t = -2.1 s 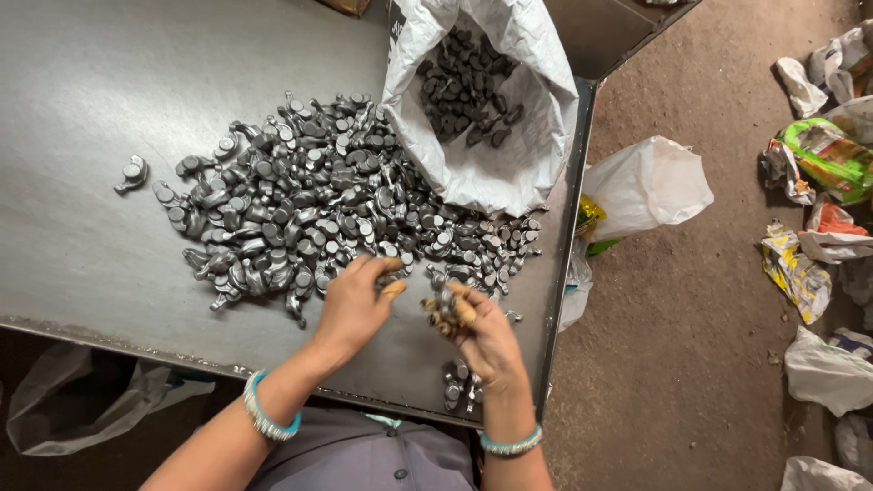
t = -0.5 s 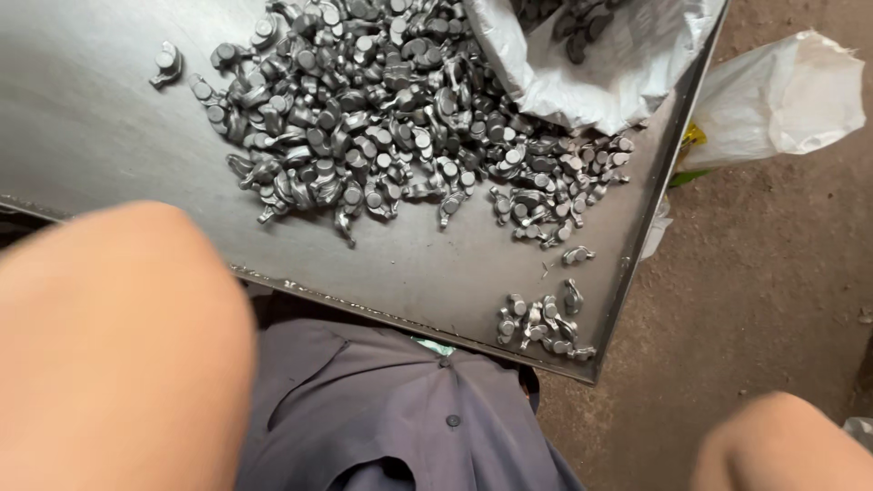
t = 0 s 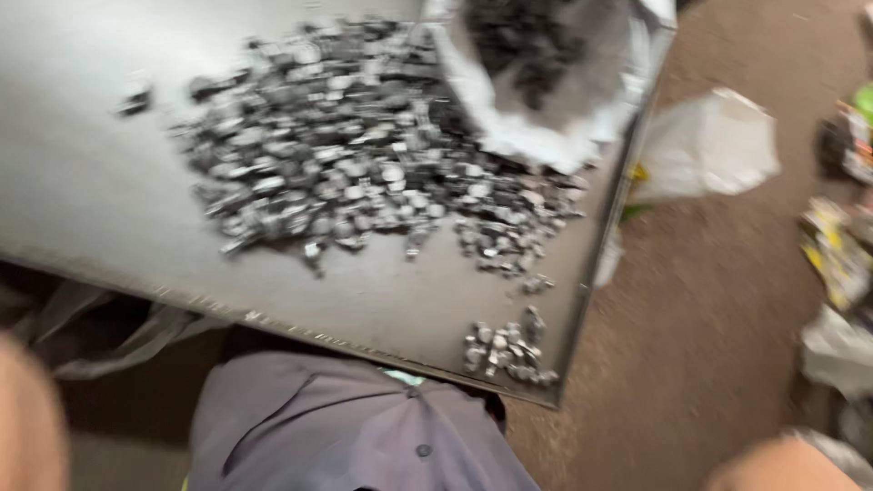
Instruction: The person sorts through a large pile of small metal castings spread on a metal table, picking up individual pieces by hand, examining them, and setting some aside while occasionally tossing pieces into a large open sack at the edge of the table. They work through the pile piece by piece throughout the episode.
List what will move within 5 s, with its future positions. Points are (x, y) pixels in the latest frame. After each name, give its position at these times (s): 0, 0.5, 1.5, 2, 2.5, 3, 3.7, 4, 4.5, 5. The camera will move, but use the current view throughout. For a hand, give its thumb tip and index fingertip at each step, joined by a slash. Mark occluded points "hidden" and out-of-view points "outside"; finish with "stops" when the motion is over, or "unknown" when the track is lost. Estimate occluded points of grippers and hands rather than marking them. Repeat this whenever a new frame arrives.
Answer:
small metal casting: hidden hidden hidden hidden hidden hidden hidden hidden (460, 266) (448, 292)

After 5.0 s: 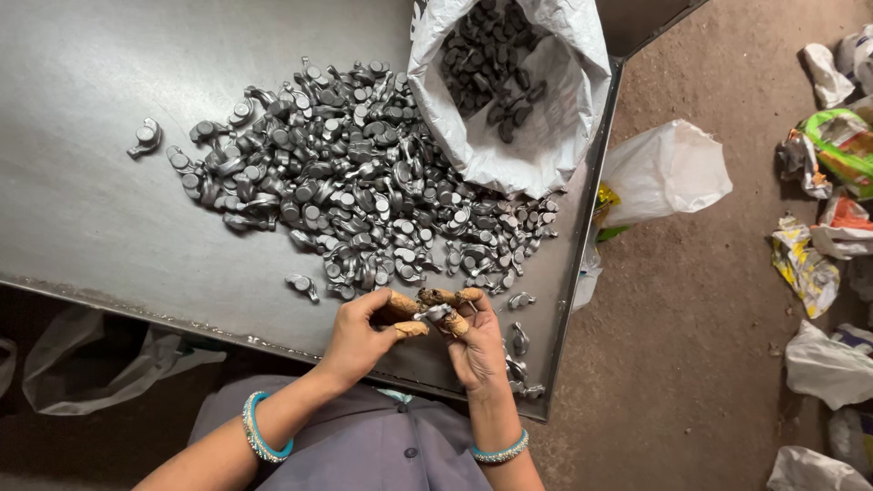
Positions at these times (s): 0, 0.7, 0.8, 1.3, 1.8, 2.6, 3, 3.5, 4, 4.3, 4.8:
small metal casting: hidden hidden (416, 262) (442, 306) (453, 305) hidden hidden hidden hidden hidden hidden
small metal casting: hidden hidden hidden hidden hidden (405, 304) (405, 304) (418, 306) (431, 308) (448, 313) hidden
handful of metal castings: hidden hidden hidden hidden (359, 298) (356, 314) (368, 314) (389, 337) (365, 319) (382, 324) (330, 320)
left hand: (421, 327)/(413, 310) (363, 300)/(367, 293) (328, 301)/(312, 278) (359, 293)/(345, 269) (392, 296)/(382, 289) (383, 323)/(384, 306) (392, 317)/(396, 295) (407, 283)/(425, 303) (378, 281)/(395, 292) (399, 288)/(414, 302) (349, 284)/(364, 278)
right hand: (451, 314)/(461, 293) (435, 277)/(423, 244) (428, 275)/(413, 248) (457, 313)/(465, 294) (473, 302)/(457, 297) (443, 328)/(455, 297) (451, 312)/(457, 288) (456, 319)/(449, 303) (436, 316)/(443, 295) (460, 317)/(459, 301) (381, 287)/(389, 254)

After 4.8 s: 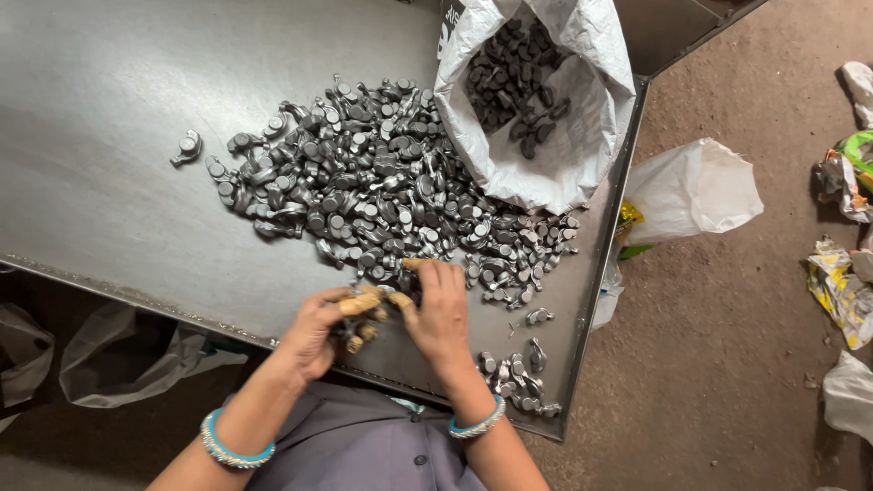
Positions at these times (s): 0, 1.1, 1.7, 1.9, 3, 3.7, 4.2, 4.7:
handful of metal castings: (349, 327) (409, 342) (369, 319) (382, 325) (388, 307) hidden hidden hidden
small metal casting: hidden hidden (438, 319) (438, 319) (460, 313) hidden hidden hidden
left hand: (368, 293)/(384, 287) (416, 299)/(436, 312) (376, 271)/(399, 286) (389, 277)/(412, 293) (395, 253)/(426, 270) (452, 251)/(442, 205) (411, 312)/(405, 287) (435, 323)/(441, 311)
right hand: (399, 297)/(409, 264) (456, 338)/(452, 306) (464, 329)/(471, 299) (473, 316)/(477, 294) (471, 317)/(473, 299) (447, 279)/(450, 265) (444, 326)/(444, 307) (466, 321)/(462, 308)

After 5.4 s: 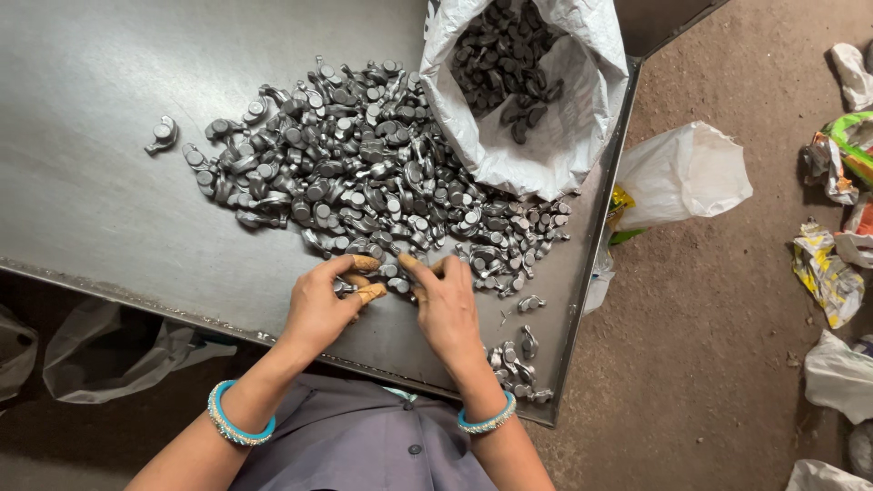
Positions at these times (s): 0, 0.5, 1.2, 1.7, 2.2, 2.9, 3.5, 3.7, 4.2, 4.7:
small metal casting: (345, 286) (363, 288) hidden hidden hidden hidden hidden hidden hidden hidden
small metal casting: hidden hidden (434, 262) (459, 329) hidden hidden hidden hidden hidden hidden
small metal casting: hidden hidden hidden hidden (432, 282) (452, 308) (443, 314) hidden hidden hidden
handful of metal castings: hidden hidden hidden hidden (376, 286) (403, 313) (398, 324) (387, 321) (362, 293) (396, 327)
small metal casting: hidden hidden hidden hidden hidden hidden hidden hidden (434, 280) (450, 312)
left hand: (378, 290)/(375, 263) (382, 297)/(387, 259) (399, 303)/(390, 259) (412, 297)/(404, 257) (399, 284)/(399, 264) (437, 329)/(426, 290) (428, 291)/(433, 295) (401, 274)/(413, 292) (386, 291)/(391, 256) (417, 292)/(430, 294)
right hand: (416, 288)/(403, 258) (425, 330)/(443, 297) (430, 272)/(439, 250) (478, 336)/(470, 315) (420, 290)/(439, 270) (467, 308)/(468, 289) (454, 310)/(448, 304) (432, 298)/(435, 277) (448, 283)/(447, 264) (470, 311)/(464, 297)

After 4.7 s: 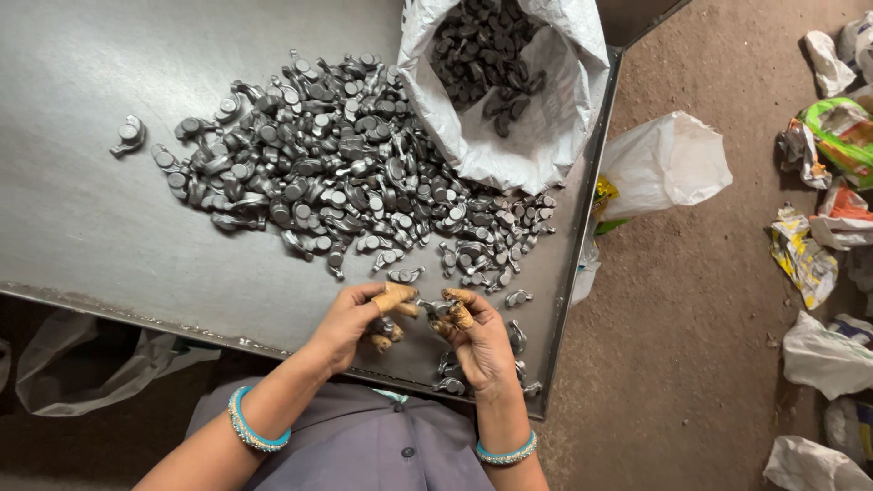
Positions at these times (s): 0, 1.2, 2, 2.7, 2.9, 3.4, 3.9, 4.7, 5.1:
small metal casting: hidden hidden hidden (433, 288) (437, 286) (423, 295) (300, 260) (361, 275) (329, 273)
left hand: (403, 291)/(417, 291) (402, 287)/(411, 280) (387, 274)/(406, 288) (507, 76)/(505, 56) (476, 240)/(475, 220) (415, 277)/(418, 279) (347, 249)/(333, 231) (383, 277)/(381, 255) (361, 269)/(362, 250)
right hand: (458, 307)/(452, 293) (462, 293)/(447, 290) (445, 302)/(444, 286) (429, 307)/(440, 278) (439, 296)/(450, 277) (440, 303)/(438, 290) (392, 250)/(404, 208) (428, 325)/(443, 295) (441, 343)/(439, 322)

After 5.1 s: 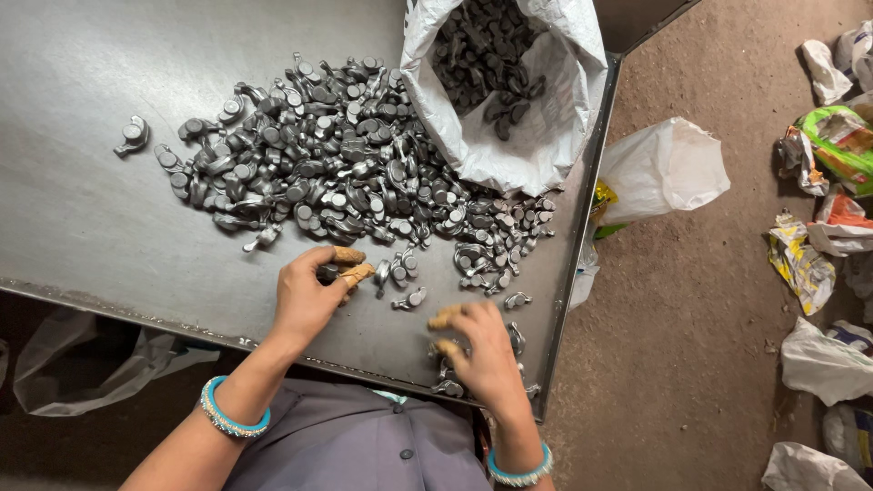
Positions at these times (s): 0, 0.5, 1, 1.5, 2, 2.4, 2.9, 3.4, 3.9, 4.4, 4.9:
small metal casting: (329, 274) (349, 282) (359, 293) hidden hidden hidden hidden hidden hidden hidden hidden
small metal casting: (411, 299) (424, 308) (458, 307) hidden hidden hidden hidden hidden hidden hidden hidden
small metal casting: hidden hidden hidden (431, 299) (460, 303) hidden hidden hidden hidden hidden hidden
handful of metal castings: hidden hidden hidden (362, 307) (372, 303) (380, 313) (368, 304) (375, 306) (341, 294) (465, 155) hidden
small metal casting: hidden hidden hidden hidden hidden (425, 264) (451, 285) hidden hidden hidden hidden
small metal casting: hidden hidden hidden hidden hidden hidden (399, 274) (399, 274) (420, 280) (494, 200) hidden
left hand: (361, 270)/(362, 251) (378, 282)/(380, 259) (394, 284)/(398, 275) (382, 262)/(396, 277) (395, 274)/(405, 267) (390, 259)/(416, 288) (378, 256)/(404, 277) (376, 250)/(409, 273) (339, 236)/(375, 255) (467, 89)/(477, 79) (353, 238)/(349, 189)
right hand: (440, 345)/(438, 324) (417, 317)/(429, 300) (466, 298)/(447, 290) (419, 307)/(428, 287) (469, 297)/(454, 284) (428, 284)/(429, 257) (459, 286)/(449, 268) (434, 274)/(433, 263) (425, 285)/(435, 259) (497, 209)/(512, 186) (367, 237)/(373, 184)

